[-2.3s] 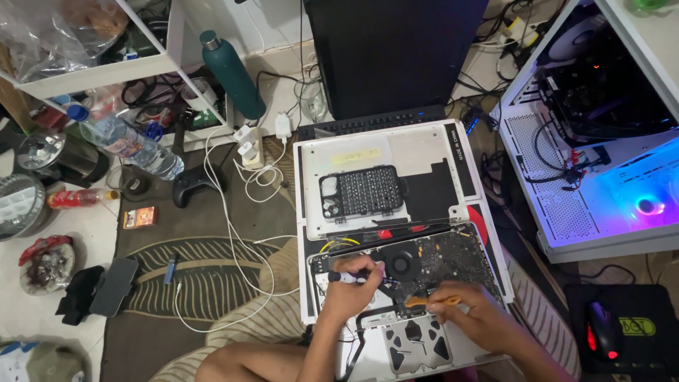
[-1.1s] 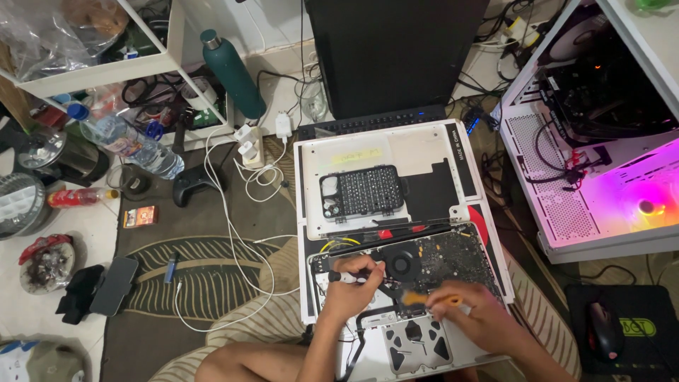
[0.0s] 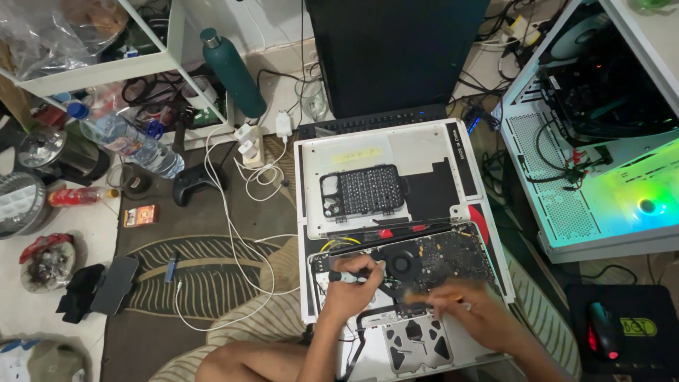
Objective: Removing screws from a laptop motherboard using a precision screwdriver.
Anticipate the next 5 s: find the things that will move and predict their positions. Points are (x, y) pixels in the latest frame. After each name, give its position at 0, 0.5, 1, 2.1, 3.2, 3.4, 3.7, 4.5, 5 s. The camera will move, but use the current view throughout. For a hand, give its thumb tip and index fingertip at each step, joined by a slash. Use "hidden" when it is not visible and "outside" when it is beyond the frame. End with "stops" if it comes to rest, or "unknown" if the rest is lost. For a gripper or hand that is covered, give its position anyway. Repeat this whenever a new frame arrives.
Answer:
right hand: (437, 300)/(425, 307) (436, 307)/(425, 307) (437, 305)/(427, 302) (437, 307)/(426, 300) (442, 306)/(433, 292) (442, 306)/(434, 293) (440, 309)/(433, 297) (446, 296)/(430, 295) (450, 293)/(433, 288)

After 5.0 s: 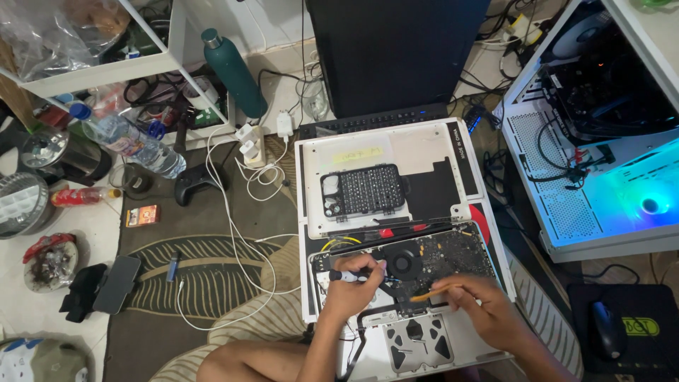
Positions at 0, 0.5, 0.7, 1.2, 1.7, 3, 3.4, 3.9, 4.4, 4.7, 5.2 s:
right hand: (452, 293)/(435, 288) (451, 292)/(434, 288) (451, 294)/(438, 291) (452, 295)/(450, 291) (451, 298)/(451, 299) (446, 302)/(445, 299) (446, 304)/(439, 297) stops

